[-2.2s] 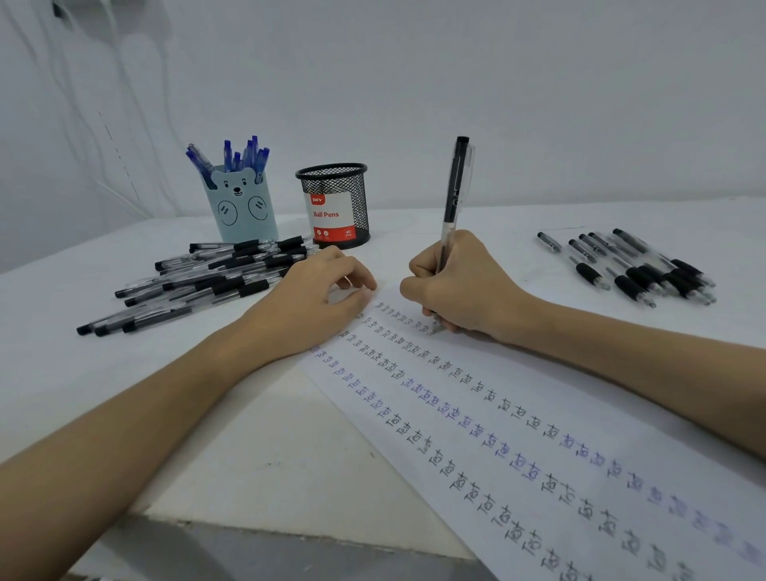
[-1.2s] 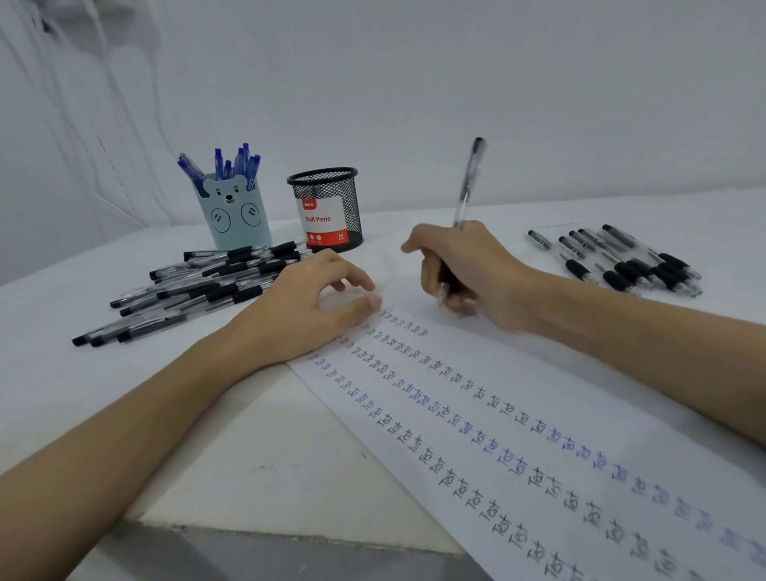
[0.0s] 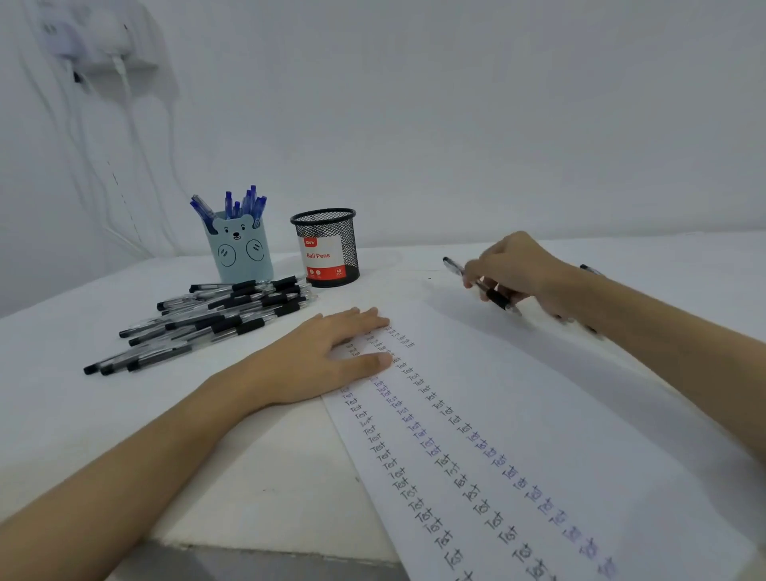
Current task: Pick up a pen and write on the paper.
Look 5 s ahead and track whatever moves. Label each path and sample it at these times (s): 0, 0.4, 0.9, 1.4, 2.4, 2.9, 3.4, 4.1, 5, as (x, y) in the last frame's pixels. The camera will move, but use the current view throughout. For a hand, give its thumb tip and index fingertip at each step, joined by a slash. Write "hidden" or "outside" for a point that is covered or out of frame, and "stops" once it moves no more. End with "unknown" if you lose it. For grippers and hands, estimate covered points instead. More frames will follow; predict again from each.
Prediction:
black retractable pen: (482, 286) (536, 297) hidden hidden hidden hidden (529, 296) stops
black retractable pen: (171, 345) (171, 345) (171, 345) (194, 328) (394, 239) (459, 239) (452, 259) (440, 273) (438, 272)
white sheet of paper with writing: (515, 437) (494, 418) (466, 409) (466, 409) (466, 409) (521, 415) (514, 433) (523, 449) (516, 449)
left hand: (396, 362)/(398, 317) (382, 354)/(385, 318) (307, 330)/(320, 326) (139, 387)/(166, 376) (294, 342)/(304, 337) (372, 354)/(365, 336) (365, 305)/(375, 310) (369, 323)/(375, 321) (370, 322)/(376, 319)
right hand: (467, 276)/(471, 286) (515, 290)/(521, 284) (383, 258)/(392, 269) (210, 326)/(198, 316) (380, 164)/(412, 249) (415, 175)/(402, 251) (393, 269)/(408, 314) (412, 306)/(436, 311) (414, 305)/(436, 311)

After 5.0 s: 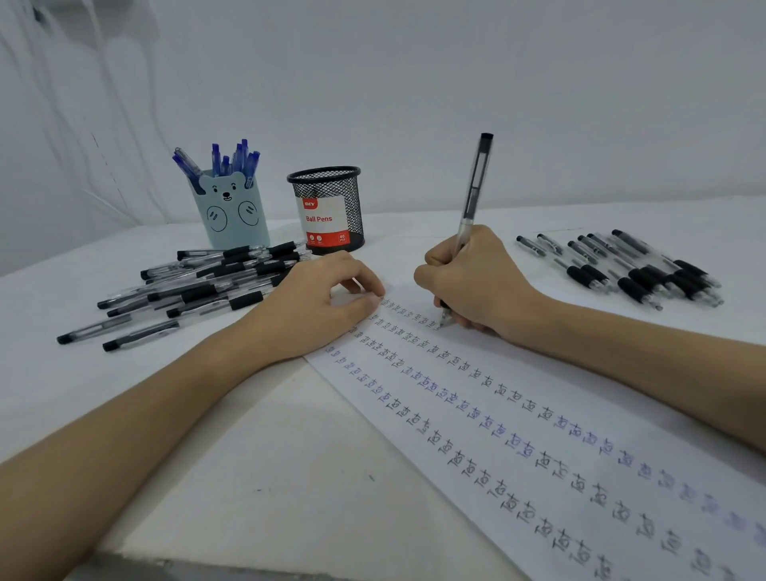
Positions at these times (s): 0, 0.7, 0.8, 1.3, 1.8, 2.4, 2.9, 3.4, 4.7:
black retractable pen: (464, 231) (485, 224) (489, 221) (484, 243) (514, 262) (532, 259) (548, 257) stops
black retractable pen: (189, 320) (189, 320) (189, 320) (189, 320) (189, 320) (199, 317) (207, 315) (242, 287) (493, 198)
white sheet of paper with writing: (551, 434) (551, 434) (551, 434) (559, 428) (537, 421) (493, 402) (493, 402) (493, 402) (545, 427)
left hand: (379, 293)/(386, 290) (381, 296)/(386, 292) (393, 297)/(390, 290) (423, 319)/(411, 297) (396, 308)/(408, 293) (342, 297)/(344, 285) (97, 366)/(110, 367) (91, 364)/(109, 367) (360, 283)/(379, 283)
right hand: (430, 273)/(459, 279) (430, 265)/(455, 272) (429, 251)/(450, 268) (464, 201)/(450, 244) (500, 253)/(510, 252) (464, 221)/(482, 234) (209, 307)/(193, 301) (224, 272)/(201, 274) (410, 231)/(437, 256)

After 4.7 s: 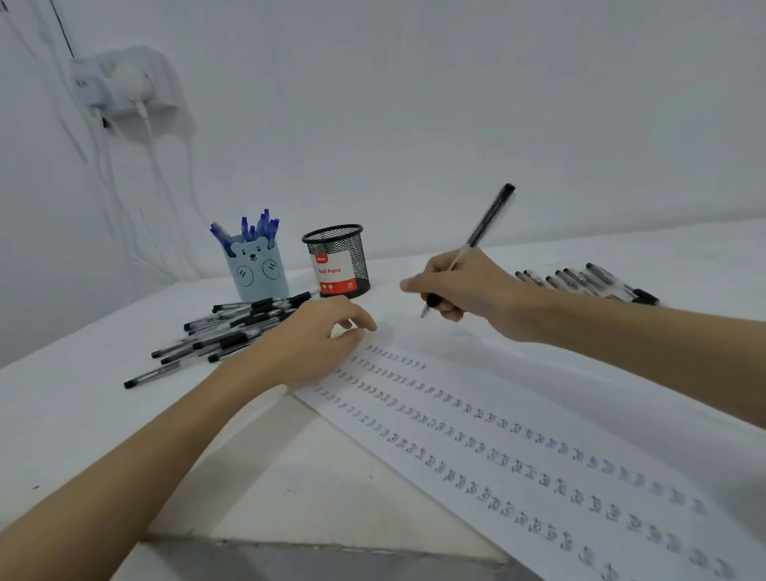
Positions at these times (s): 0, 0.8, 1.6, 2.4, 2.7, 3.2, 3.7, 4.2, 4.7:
black retractable pen: (467, 250) (440, 288) (436, 285) (438, 284) (449, 270) (451, 295) (466, 294) (508, 301) (518, 298)
white sheet of paper with writing: (533, 443) (520, 460) (513, 454) (513, 454) (513, 454) (522, 456) (517, 451) (507, 425) (475, 405)
left hand: (364, 325)/(379, 324) (379, 331)/(390, 330) (381, 331)/(391, 330) (373, 336)/(371, 337) (372, 335)/(371, 335) (408, 356)/(407, 335) (405, 343)/(397, 334) (392, 350)/(397, 323) (366, 344)/(371, 321)
right hand: (400, 282)/(422, 301) (402, 340)/(433, 345) (406, 333)/(439, 336) (413, 330)/(440, 333) (393, 309)/(422, 332) (427, 255)/(423, 291) (445, 274)/(443, 290) (499, 290)/(502, 289) (471, 256)/(481, 266)

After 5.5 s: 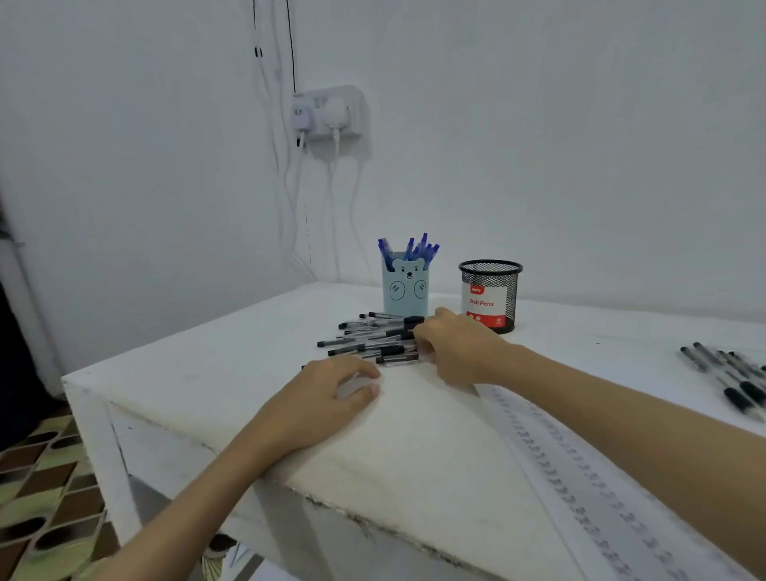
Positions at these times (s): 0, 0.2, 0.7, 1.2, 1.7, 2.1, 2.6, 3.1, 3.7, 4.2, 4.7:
black retractable pen: (421, 356) (454, 347) (596, 282) (662, 328) (666, 341) (646, 349) (644, 349) (644, 348) (648, 348) (673, 345) (686, 351)
white sheet of paper with writing: (604, 479) (604, 479) (604, 479) (690, 534) (696, 553) (712, 563) (727, 566) (727, 566) (727, 566) (727, 566) (710, 559)
left hand: (376, 384)/(383, 373) (377, 382)/(382, 373) (465, 383)/(471, 381) (533, 398)/(522, 390) (523, 385)/(527, 382) (519, 385)/(528, 382) (525, 388)/(525, 384) (525, 387)/(527, 384) (527, 390)/(528, 387) (539, 390)/(533, 386) (571, 420)/(558, 394)
right hand: (434, 350)/(422, 346) (465, 337)/(450, 339) (596, 200)/(605, 279) (609, 302)/(582, 320) (581, 336)/(593, 380) (589, 376)/(630, 387) (585, 375)/(631, 389) (591, 376)/(632, 392) (596, 373)/(622, 386) (595, 362)/(617, 380) (648, 308)/(636, 335)

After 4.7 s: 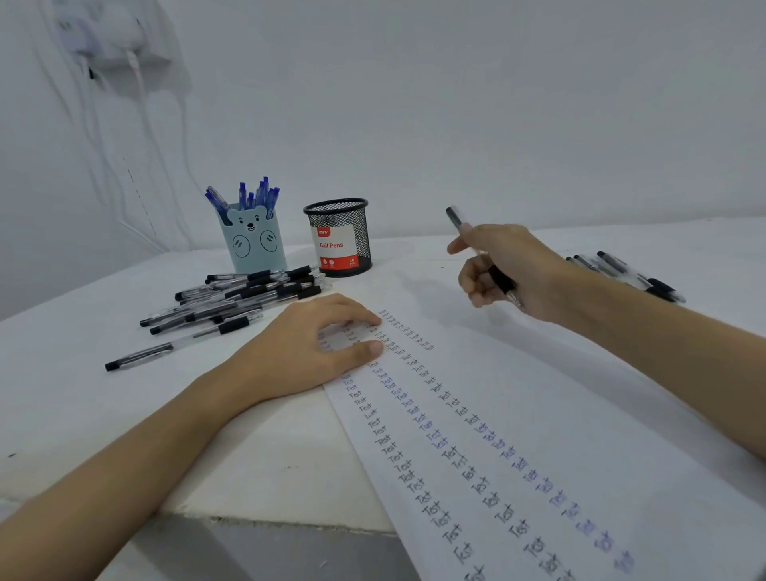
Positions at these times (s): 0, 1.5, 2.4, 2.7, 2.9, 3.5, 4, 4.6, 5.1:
black retractable pen: (182, 343) (182, 343) (206, 323) (314, 257) (418, 227) (486, 236) (460, 259) (458, 260) (453, 259)
white sheet of paper with writing: (509, 431) (494, 424) (466, 412) (466, 412) (466, 412) (551, 403) (537, 410) stops
left hand: (388, 344)/(391, 321) (317, 319)/(324, 310) (130, 376)/(163, 369) (164, 366)/(187, 365) (286, 357)/(303, 333) (379, 331)/(392, 330) (385, 317)/(395, 308) stops
right hand: (459, 223)/(451, 251) (458, 248)/(468, 252) (237, 314)/(220, 313) (290, 268)/(310, 272) (362, 153)/(432, 210) (463, 199)/(424, 268) (403, 301)/(443, 316) (421, 308)/(454, 310) (420, 305)/(456, 314)

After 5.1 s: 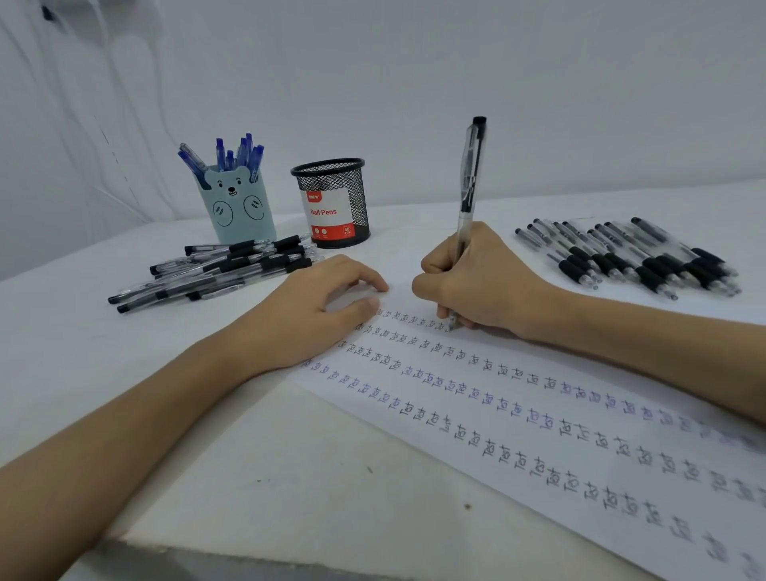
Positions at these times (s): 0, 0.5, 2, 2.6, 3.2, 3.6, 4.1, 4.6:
black retractable pen: (464, 224) (469, 223) (515, 256) (516, 257) (518, 257) (518, 257) hidden hidden
black retractable pen: hidden hidden hidden hidden (249, 282) (243, 281) (354, 208) (487, 192)
white sheet of paper with writing: (557, 407) (557, 407) (532, 418) (476, 403) (452, 385) (452, 385) (452, 385) (547, 414)
left hand: (381, 298)/(394, 288) (380, 298)/(393, 288) (397, 300)/(396, 288) (358, 298)/(373, 280) (159, 334)/(189, 324) (149, 335)/(186, 323) (222, 327)/(246, 318) (331, 354)/(341, 323)
right hand: (424, 280)/(467, 292) (426, 278)/(463, 286) (497, 244)/(506, 264) (491, 216)/(506, 223) (242, 267)/(223, 252) (240, 267)/(215, 253) (293, 131)/(346, 206) (426, 105)/(387, 184)

